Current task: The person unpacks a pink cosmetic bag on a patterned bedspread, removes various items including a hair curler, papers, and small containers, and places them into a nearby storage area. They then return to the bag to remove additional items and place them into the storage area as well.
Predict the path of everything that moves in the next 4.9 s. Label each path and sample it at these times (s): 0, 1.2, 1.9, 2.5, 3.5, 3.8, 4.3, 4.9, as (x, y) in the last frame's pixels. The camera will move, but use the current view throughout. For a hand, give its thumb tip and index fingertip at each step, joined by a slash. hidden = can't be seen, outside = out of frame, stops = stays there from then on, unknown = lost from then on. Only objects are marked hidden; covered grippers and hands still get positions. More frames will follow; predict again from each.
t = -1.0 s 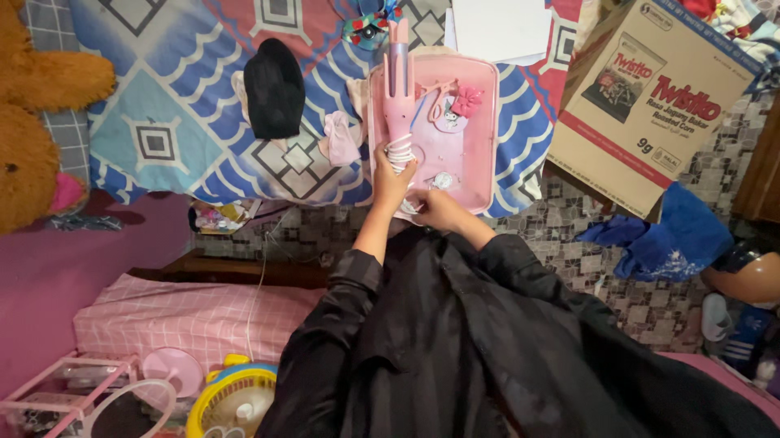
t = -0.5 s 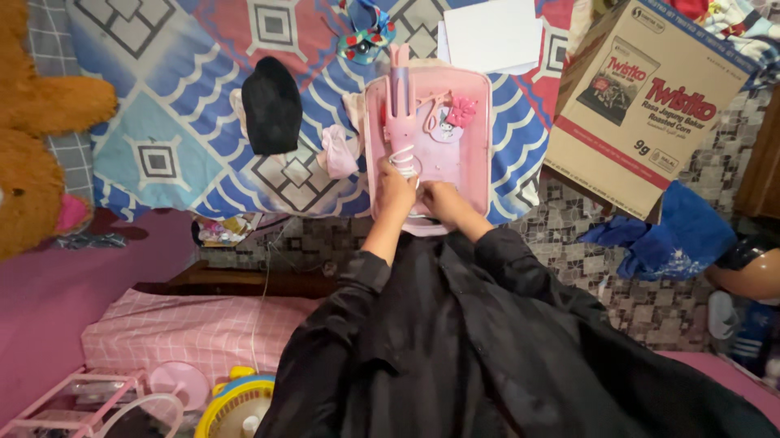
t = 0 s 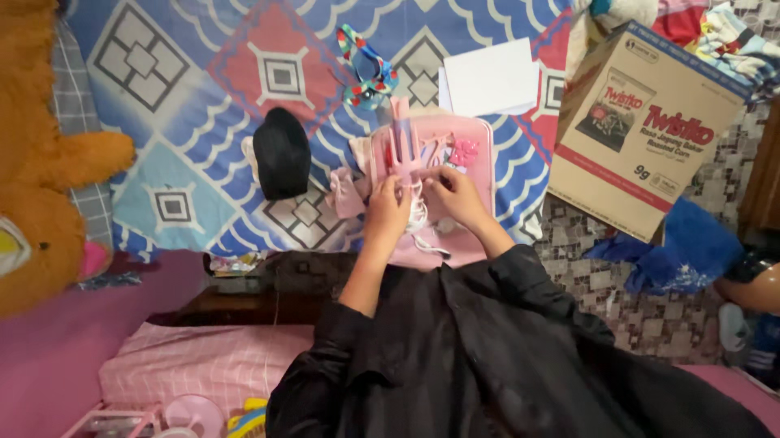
pink hair curler with white cord: (406, 173) (404, 150) (404, 150) (404, 150) (403, 164) (393, 164) (378, 166) (378, 166)
multicolored patterned strap: (367, 73) (421, 78) (433, 186) (438, 210) (438, 210) (438, 210) hidden hidden
stack of white papers: (489, 79) (489, 79) (489, 79) (489, 79) (505, 62) (466, 123) (423, 188) (430, 181)
left hand: (407, 186)/(400, 177) (427, 111)/(414, 96) (444, 205)/(428, 196) (458, 154)/(456, 141) (421, 175)/(426, 166) (410, 183)/(403, 166) (409, 201)/(392, 181) (418, 192)/(408, 181)
right hand: (429, 184)/(421, 176) (441, 88)/(437, 64) (437, 190)/(439, 181) (488, 122)/(487, 123) (507, 79)/(508, 87) (489, 144)/(488, 140) (448, 196)/(460, 173) (445, 208)/(447, 180)

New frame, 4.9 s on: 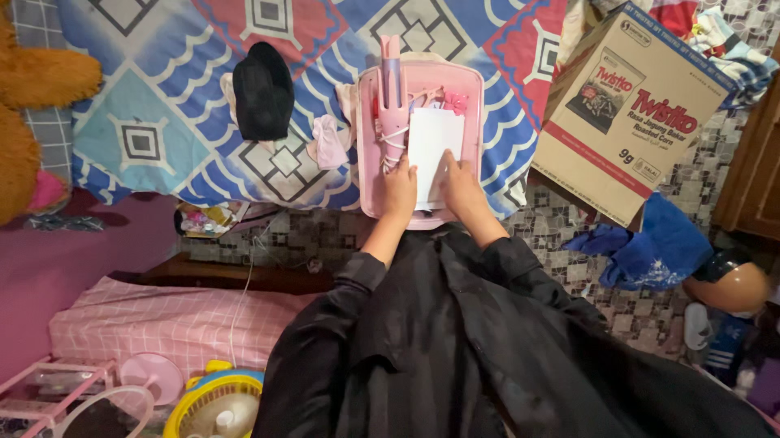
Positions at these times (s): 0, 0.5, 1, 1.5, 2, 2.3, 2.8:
pink hair curler with white cord: (392, 122) (392, 122) (393, 128) (257, 281) (259, 310) (295, 267) (306, 245)
stack of white papers: (434, 155) (440, 160) (445, 158) (323, 240) (307, 260) (335, 227) (320, 208)
pink plastic bin: (420, 144) (428, 147) (435, 142) (303, 243) (293, 271) (324, 238) (317, 220)
left hand: (417, 167)/(408, 154) (383, 172)/(366, 156) (382, 186)/(371, 174) (317, 302)/(302, 295) (334, 306)/(324, 307) (349, 276)/(347, 275) (355, 232)/(356, 235)
right hand: (445, 185)/(451, 155) (474, 168)/(496, 145) (481, 158)/(487, 156) (344, 217)/(347, 204) (299, 247)/(297, 235) (338, 208)/(348, 200) (304, 198)/(306, 192)

